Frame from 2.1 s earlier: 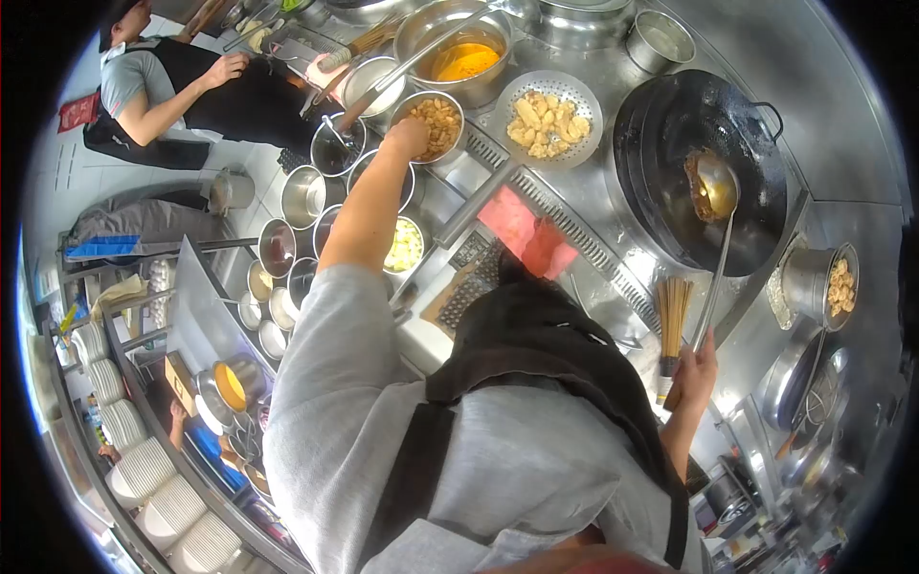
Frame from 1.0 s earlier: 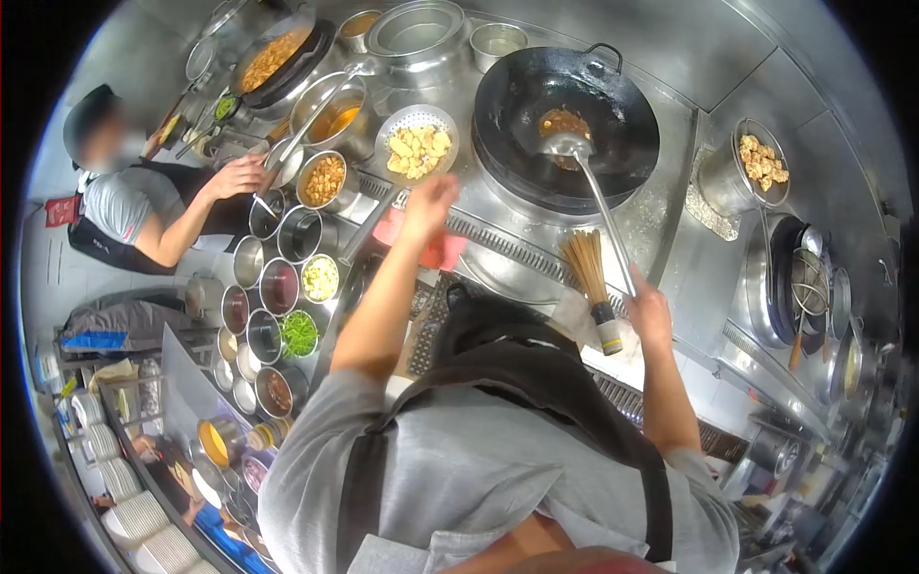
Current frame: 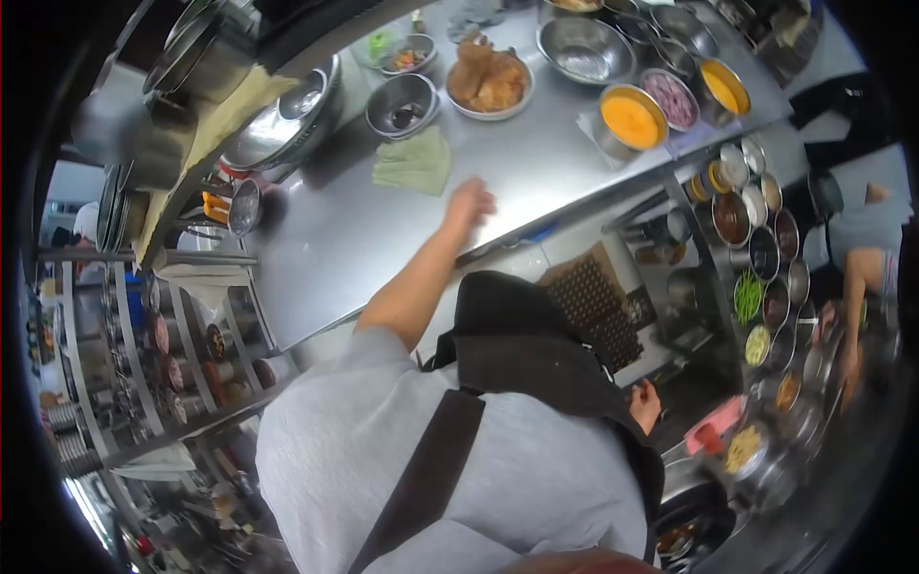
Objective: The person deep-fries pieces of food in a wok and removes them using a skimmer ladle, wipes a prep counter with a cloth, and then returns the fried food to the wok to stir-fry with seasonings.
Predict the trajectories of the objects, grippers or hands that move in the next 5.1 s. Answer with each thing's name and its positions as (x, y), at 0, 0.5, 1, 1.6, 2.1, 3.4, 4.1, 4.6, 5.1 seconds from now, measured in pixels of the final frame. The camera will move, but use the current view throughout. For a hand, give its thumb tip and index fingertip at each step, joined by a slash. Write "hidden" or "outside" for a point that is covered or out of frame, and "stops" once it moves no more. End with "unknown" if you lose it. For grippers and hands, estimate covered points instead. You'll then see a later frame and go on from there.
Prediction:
long-handled steel ladle: (654, 558) (657, 559) (660, 561) outside outside hidden hidden hidden hidden
small steel bowl: (401, 105) (402, 101) (666, 239) (715, 567) (730, 528) (332, 178) (332, 178) (332, 178) hidden
steel bowl with white residue: (244, 207) (244, 207) (244, 207) (244, 207) (244, 207) (244, 207) (249, 203) (281, 210) (333, 177)
left hand: (479, 174)/(486, 180) (383, 111)/(387, 114) (629, 238)/(630, 235) (717, 547)/(720, 545) (729, 509)/(730, 504) (331, 376)/(335, 365) (249, 219)/(258, 218) (266, 232)/(267, 226) (273, 98)/(268, 103)
right hand: (638, 385)/(644, 376) (644, 393)/(650, 385) (641, 539)/(648, 543) (567, 568)/(574, 573) (591, 569)/outside (477, 409)/(483, 402) (308, 312)/(311, 300) (352, 244)/(361, 238) (362, 181)/(370, 188)

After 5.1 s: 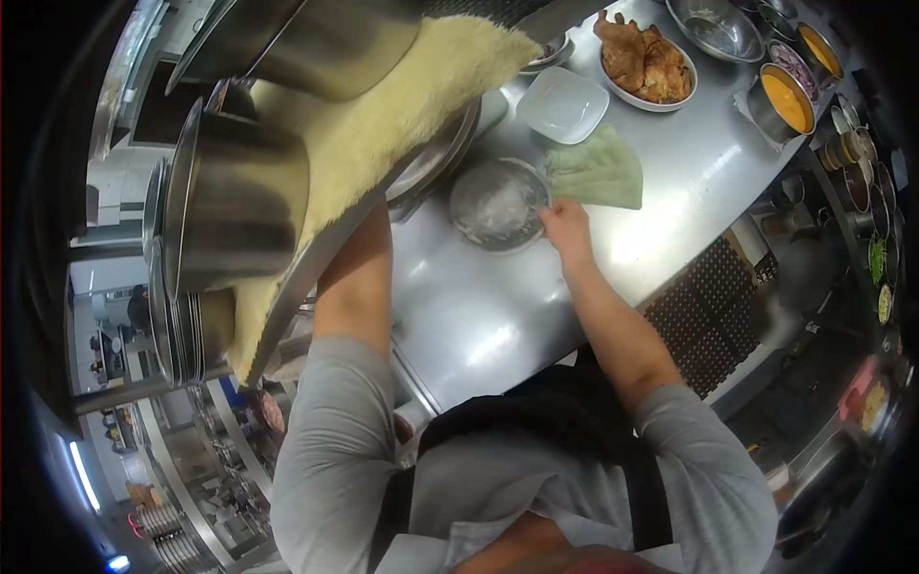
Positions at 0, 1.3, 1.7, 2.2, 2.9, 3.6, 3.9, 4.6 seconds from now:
left hand: (383, 113)/(374, 122) (361, 419)/(363, 417) (346, 400)/(344, 402) (333, 399)/(330, 401) (497, 374)/(494, 363) (678, 192)/(673, 181) (744, 153)/(740, 143) (862, 378)/(862, 373)
right hand: (543, 204)/(552, 211) (486, 368)/(485, 361) (464, 384)/(469, 377) (478, 399)/(483, 395) (694, 491)/(694, 489) (755, 444)/(752, 444) (797, 395)/(795, 394) (798, 450)/(796, 447)

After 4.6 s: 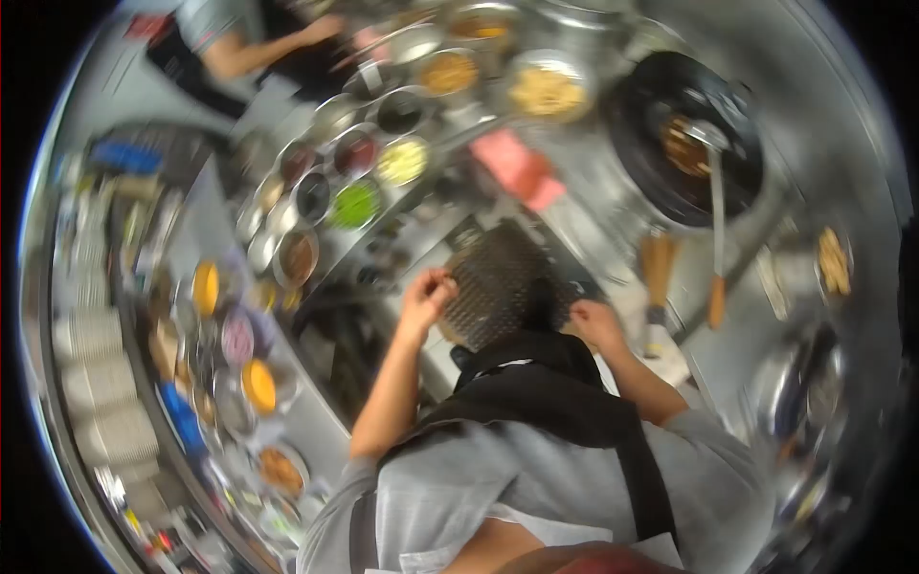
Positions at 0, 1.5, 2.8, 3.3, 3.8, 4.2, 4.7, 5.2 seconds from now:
long-handled steel ladle: (718, 222) (718, 222) (718, 222) (718, 222) (717, 219) (716, 189) (711, 197) (714, 246)
perforated steel skimmer: (550, 89) (550, 89) (550, 89) (550, 89) (547, 88) (548, 83) (548, 78) (672, 81)
light green cloth: hidden (348, 515) (340, 479) (340, 479) hidden hidden hidden hidden
white square dish: (318, 515) (318, 515) (386, 549) (376, 557) hidden hidden hidden hidden
left hand: (450, 285)/(448, 274) (349, 504)/(340, 508) (409, 543)/(416, 548) (346, 400)/(332, 404) (458, 141)/(446, 133) (496, 141)/(497, 146) (491, 152)/(494, 148) (590, 141)/(595, 128)
right hand: (575, 313)/(575, 307) (444, 339)/(447, 335) (473, 326)/(474, 323) (602, 223)/(602, 215) (707, 309)/(723, 291) (695, 255)/(710, 249) (690, 273)/(709, 259) (705, 349)/(719, 329)

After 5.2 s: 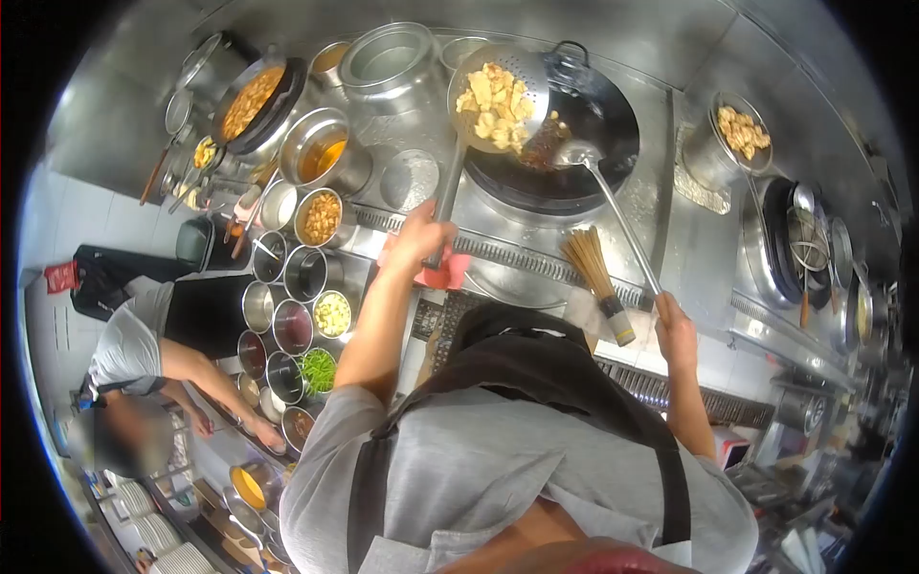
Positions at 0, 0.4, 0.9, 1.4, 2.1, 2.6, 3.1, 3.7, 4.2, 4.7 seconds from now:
long-handled steel ladle: (620, 218) (625, 234) (621, 151) (592, 205) (633, 237) (638, 250) (599, 217) (604, 225) (604, 215) (618, 223)
black wok: (563, 129) (563, 129) (563, 129) (563, 129) (563, 129) (549, 129) (548, 138) stops
perforated steel skimmer: (497, 99) (485, 65) (413, 177) (407, 165) stops
small red cloth: (437, 274) (437, 274) (437, 274) (436, 258) (479, 213) (513, 195) (508, 213) (514, 217) (517, 207) (524, 208)
left hand: (451, 228)/(451, 208) (454, 206)/(434, 174) (390, 257)/(390, 260) (446, 261)/(430, 256) (482, 199)/(484, 199) (519, 185)/(516, 180) (519, 215)/(519, 203) (521, 219)/(522, 212) (524, 208)/(525, 196) (530, 205)/(529, 195)
right hand: (662, 315)/(665, 290) (666, 328)/(670, 303) (631, 229)/(640, 203) (660, 290)/(656, 260) (653, 344)/(660, 319) (673, 357)/(681, 329) (645, 309)/(652, 282) (646, 321)/(654, 295) (655, 307)/(660, 283) (671, 313)/(675, 287)

